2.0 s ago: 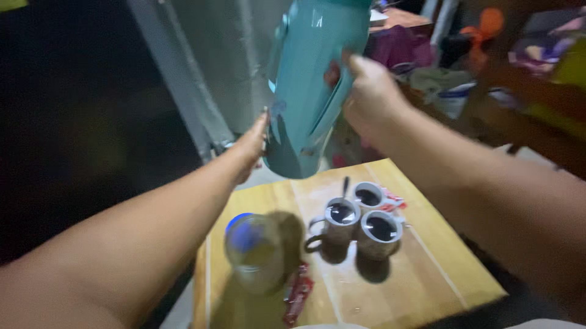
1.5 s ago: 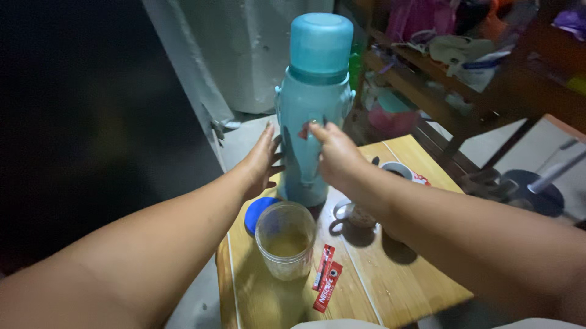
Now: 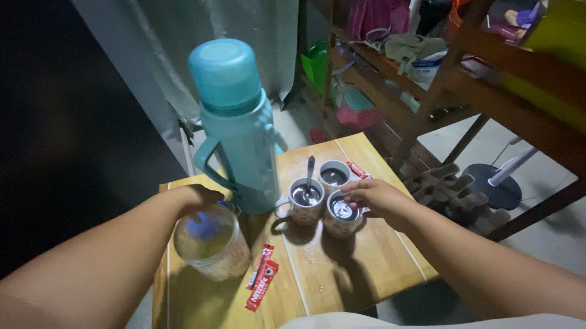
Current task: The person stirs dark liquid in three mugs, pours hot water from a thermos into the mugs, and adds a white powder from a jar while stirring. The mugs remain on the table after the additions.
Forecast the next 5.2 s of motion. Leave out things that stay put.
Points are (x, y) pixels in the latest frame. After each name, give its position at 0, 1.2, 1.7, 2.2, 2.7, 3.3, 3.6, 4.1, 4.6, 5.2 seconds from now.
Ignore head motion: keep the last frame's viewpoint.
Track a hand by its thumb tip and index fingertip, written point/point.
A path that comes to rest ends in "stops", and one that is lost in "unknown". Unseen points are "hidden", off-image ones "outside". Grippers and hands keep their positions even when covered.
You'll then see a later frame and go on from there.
metal spoon: (309, 174) (315, 186) (330, 189) (365, 205) (357, 223) (356, 214) (346, 217) (351, 217) (368, 184) (315, 212)
left hand: (222, 198)/(222, 204) (294, 231)/(293, 225) (313, 235)/(295, 209) (316, 230)/(271, 199) (319, 237)/(275, 199) (316, 239)/(276, 198) (314, 238)/(275, 198) (313, 238)/(273, 199) (307, 239)/(269, 197) (301, 240)/(274, 202)
right hand: (350, 196)/(342, 192) (316, 195)/(319, 182) (341, 197)/(334, 190) (386, 186)/(376, 187) (354, 221)/(351, 222) (356, 220)/(356, 221) (348, 222)/(344, 221) (350, 222)/(350, 223) (363, 161)/(364, 161) (318, 215)/(316, 214)

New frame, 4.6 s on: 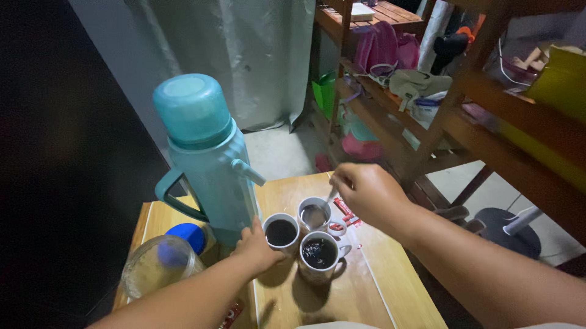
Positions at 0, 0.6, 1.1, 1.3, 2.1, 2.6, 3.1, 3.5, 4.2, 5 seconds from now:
metal spoon: (324, 206) (288, 231) (294, 229) (287, 225) (295, 230) (299, 227) (292, 233) (299, 225) (298, 220) (321, 211)
left hand: (286, 259)/(252, 215) (281, 259)/(256, 221) (282, 262)/(261, 227) (285, 264)/(267, 241) (280, 256)/(266, 226) (275, 251)/(266, 232) (277, 252)/(269, 232) (281, 248)/(269, 232) (277, 249)/(265, 214) (277, 251)/(268, 210)
right hand: (335, 183)/(337, 183) (295, 235)/(294, 234) (298, 233)/(303, 233) (297, 227)/(290, 226) (301, 231)/(307, 232) (304, 229)/(313, 230) (301, 237)/(304, 237) (307, 229)/(310, 229) (321, 225)/(316, 220) (332, 215)/(326, 213)

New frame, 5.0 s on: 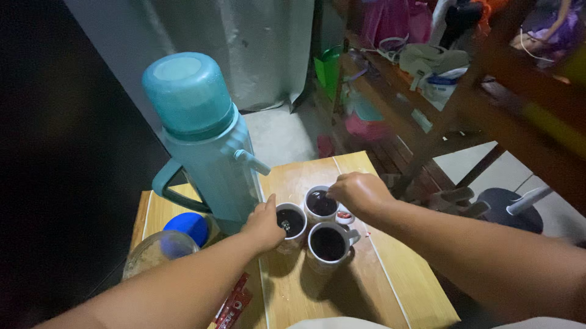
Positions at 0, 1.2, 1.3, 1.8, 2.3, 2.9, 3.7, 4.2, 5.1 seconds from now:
metal spoon: (325, 195) (331, 196) (337, 196) (343, 193) (335, 193) (322, 202) (332, 188) (324, 226) (333, 214)
right hand: (337, 199)/(331, 197) (337, 191)/(344, 197) (341, 193)/(351, 197) (374, 182)/(372, 193) (347, 191)/(347, 189) (330, 205)/(335, 205) (353, 175)/(358, 174) (332, 228)/(325, 227) (342, 214)/(339, 216)

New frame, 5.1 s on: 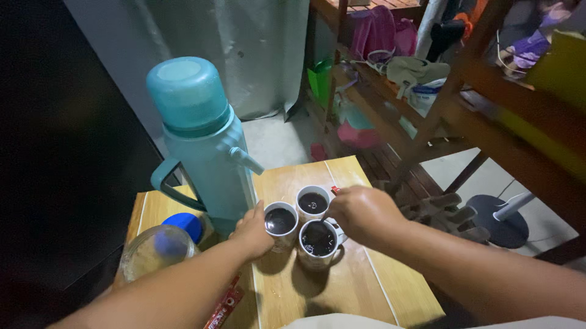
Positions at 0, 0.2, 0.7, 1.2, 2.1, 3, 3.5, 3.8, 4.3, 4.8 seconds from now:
turquoise thermos with handle: (213, 177) (213, 177) (213, 177) (213, 177) (213, 177) (232, 182) (235, 140) (297, 103) (435, 220) (426, 230)
translucent turquoise thermos cap: (188, 94) (188, 94) (188, 94) (188, 94) (188, 94) (217, 94) (201, 45) (271, 12) (397, 123) (398, 146)
metal spoon: (325, 218) (320, 207) (287, 222) (292, 222) hidden hidden hidden (328, 245) stops
left hand: (272, 239)/(258, 200) (270, 238)/(258, 200) (268, 239)/(259, 200) (266, 235)/(258, 199) (193, 41)/(169, 4) (261, 105)/(210, 63) (260, 48)/(193, 7) (304, 9)/outside (390, 110)/(338, 75) (389, 137)/(367, 93)
right hand: (334, 217)/(331, 219) (332, 191)/(341, 194) (301, 227)/(296, 225) (298, 222)/(310, 222) (243, 191)/(239, 177) (217, 193)/(208, 185) (233, 156)/(232, 151) (309, 111)/(309, 112) (425, 171)/(432, 170) (426, 192)/(432, 194)

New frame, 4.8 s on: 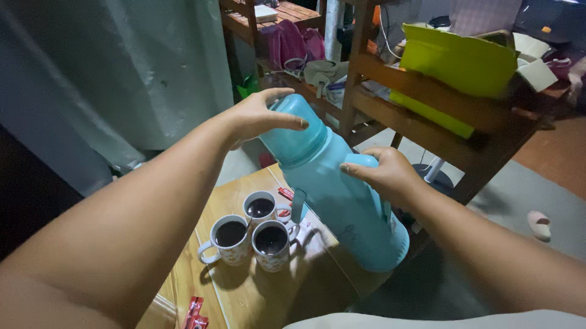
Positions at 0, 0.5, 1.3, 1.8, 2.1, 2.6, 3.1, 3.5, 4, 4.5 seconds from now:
turquoise thermos with handle: (346, 201) (345, 205) (341, 202) (342, 197) (336, 187) (343, 185) (345, 195) (334, 194) (352, 200) (365, 205)
translucent turquoise thermos cap: (292, 129) (289, 134) (291, 128) (205, 124) (185, 212) (191, 250) (183, 244) stops
white thermos stopper: hidden hidden hidden (297, 112) (295, 109) (307, 107) (311, 113) (291, 113) (233, 128) (207, 202)
left hand: (302, 126)/(286, 92) (306, 138)/(283, 98) (295, 142)/(287, 94) (223, 125)/(191, 95) (197, 227)/(176, 184) (201, 252)/(186, 214) (321, 112)/(296, 111) (300, 102)/(286, 115) (225, 116)/(216, 130) (209, 201)/(192, 204)
right hand: (345, 170)/(355, 172) (346, 170)/(352, 171) (348, 165)/(353, 168) (354, 158)/(358, 166) (364, 153)/(359, 156) (374, 150)/(373, 156) (376, 160)/(371, 165) (362, 162)/(363, 169) (348, 158)/(353, 163) (336, 180)/(353, 171)

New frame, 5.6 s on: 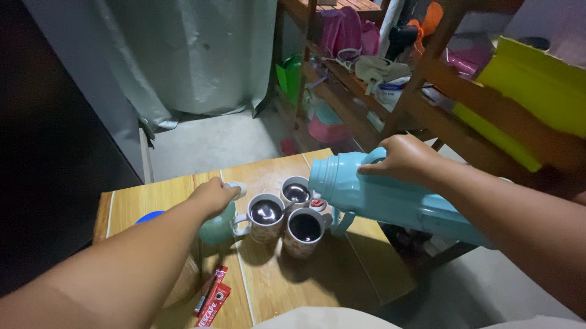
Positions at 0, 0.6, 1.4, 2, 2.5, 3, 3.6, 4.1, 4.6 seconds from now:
turquoise thermos with handle: (398, 198) (403, 197) (403, 199) (418, 214) (421, 213) (419, 213) (408, 201) (384, 191) (373, 187)
right hand: (361, 173)/(381, 160) (362, 175)/(380, 160) (372, 171)/(388, 163) (385, 193)/(400, 184) (379, 198)/(394, 181) (379, 196)/(393, 185) (378, 178)/(396, 167) (354, 170)/(370, 156) (336, 171)/(349, 155)

